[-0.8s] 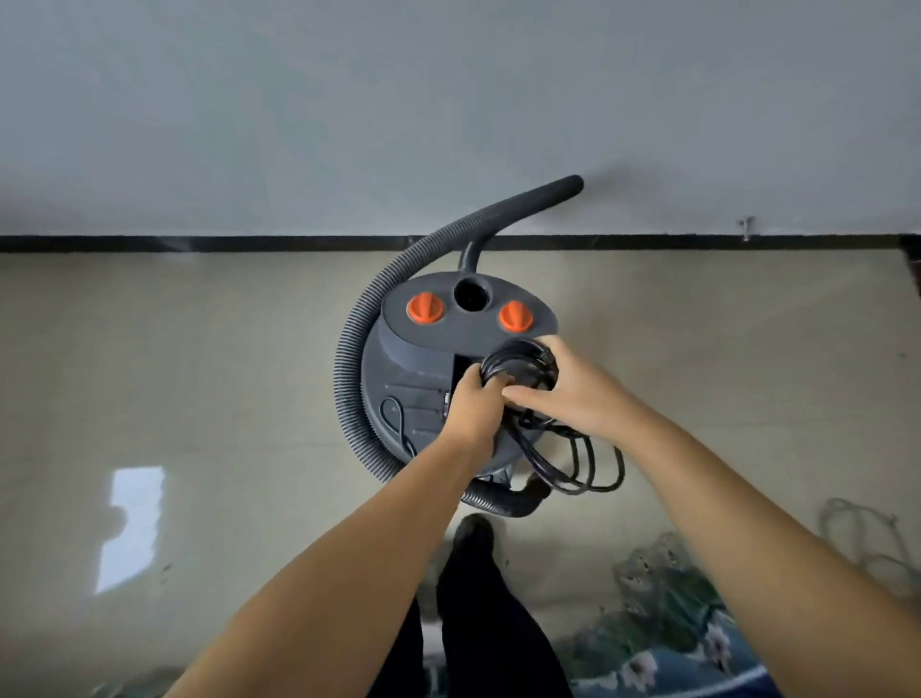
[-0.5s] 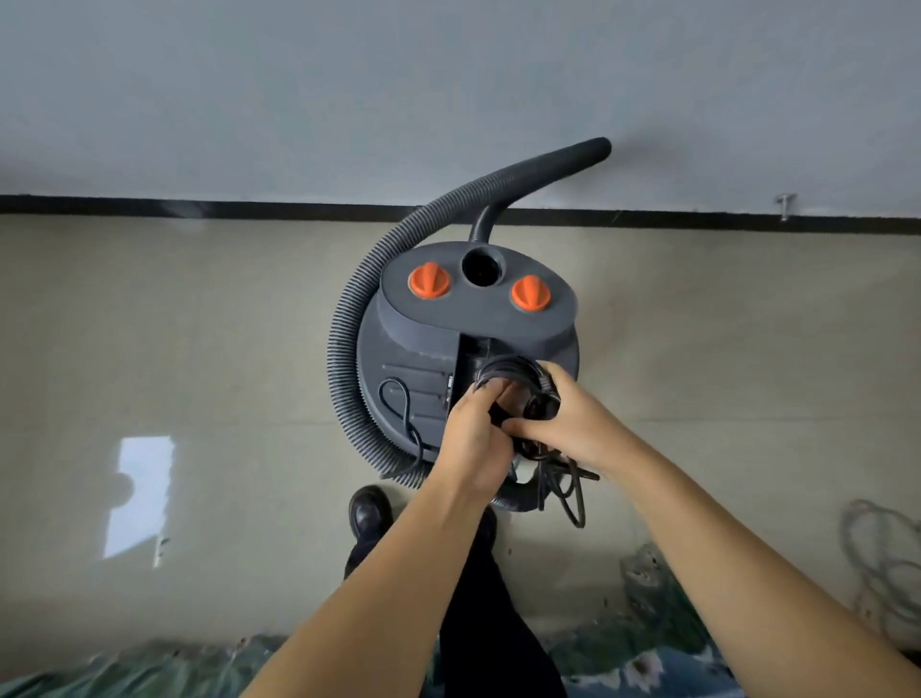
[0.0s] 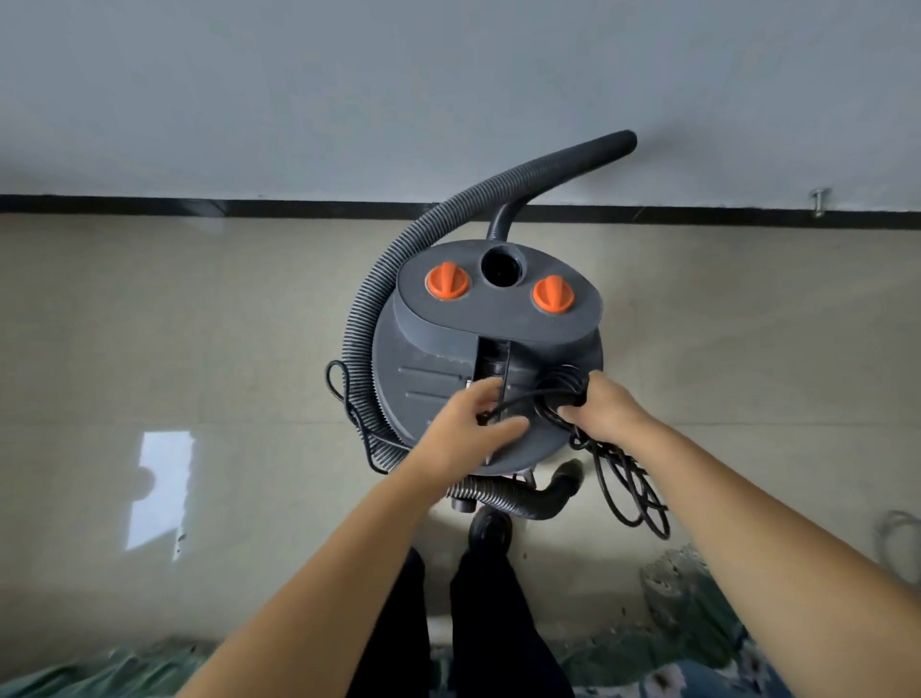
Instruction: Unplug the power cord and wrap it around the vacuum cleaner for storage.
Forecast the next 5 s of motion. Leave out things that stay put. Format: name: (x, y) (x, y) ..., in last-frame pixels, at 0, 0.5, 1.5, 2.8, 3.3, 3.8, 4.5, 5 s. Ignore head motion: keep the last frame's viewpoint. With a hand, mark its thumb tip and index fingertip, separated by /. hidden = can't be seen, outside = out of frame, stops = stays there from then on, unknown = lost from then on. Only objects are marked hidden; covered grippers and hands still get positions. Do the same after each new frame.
gray canister vacuum cleaner with hose: (486, 355) (486, 355) (486, 355) (615, 312) (790, 341) (913, 361) outside outside
coiled black power cord: (573, 417) (514, 409) (459, 386) (575, 310) (737, 320) (853, 335) outside outside
left hand: (522, 418)/(522, 392) (451, 397)/(454, 381) (388, 364)/(380, 356) (574, 346)/(580, 291) (734, 344)/(739, 301) (842, 355)/(862, 319) outside outside
right hand: (557, 408)/(575, 396) (499, 417)/(506, 398) (535, 371)/(532, 356) (646, 337)/(677, 295) (779, 375)/(833, 352) (889, 402)/outside outside outside

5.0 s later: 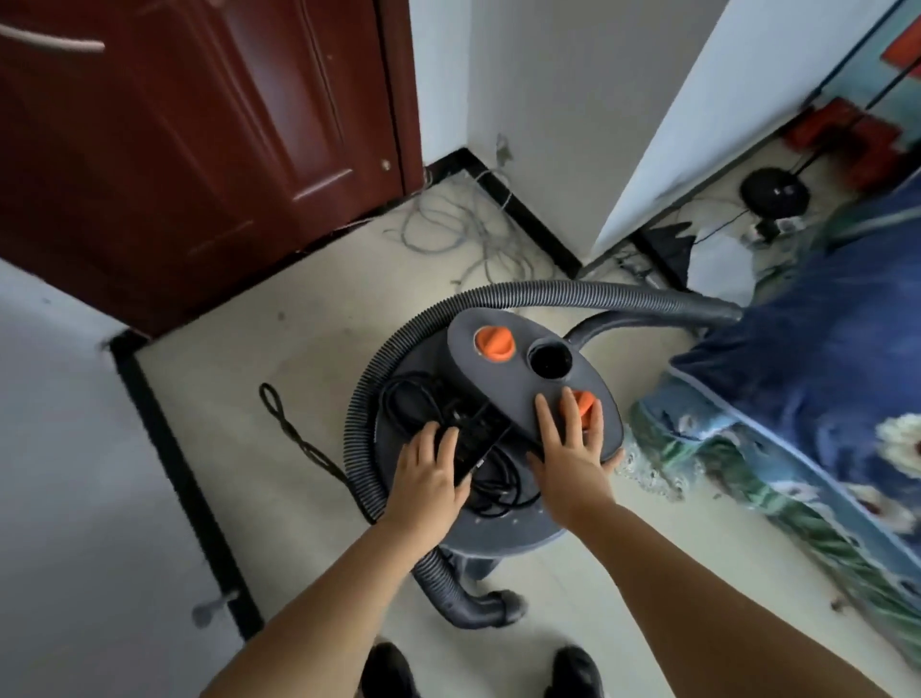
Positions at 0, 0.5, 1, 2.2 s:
gray canister vacuum cleaner with hose: (488, 427) (536, 344) (633, 277) (770, 181)
coiled black power cord: (450, 443) (508, 357) (608, 280) (744, 179)
left hand: (462, 503)/(448, 444) (510, 385)/(495, 350) (611, 321)/(610, 272) (751, 209)/(750, 171)
right hand: (530, 449)/(540, 396) (574, 362)/(589, 314) (676, 294)/(696, 250) (812, 190)/(821, 156)

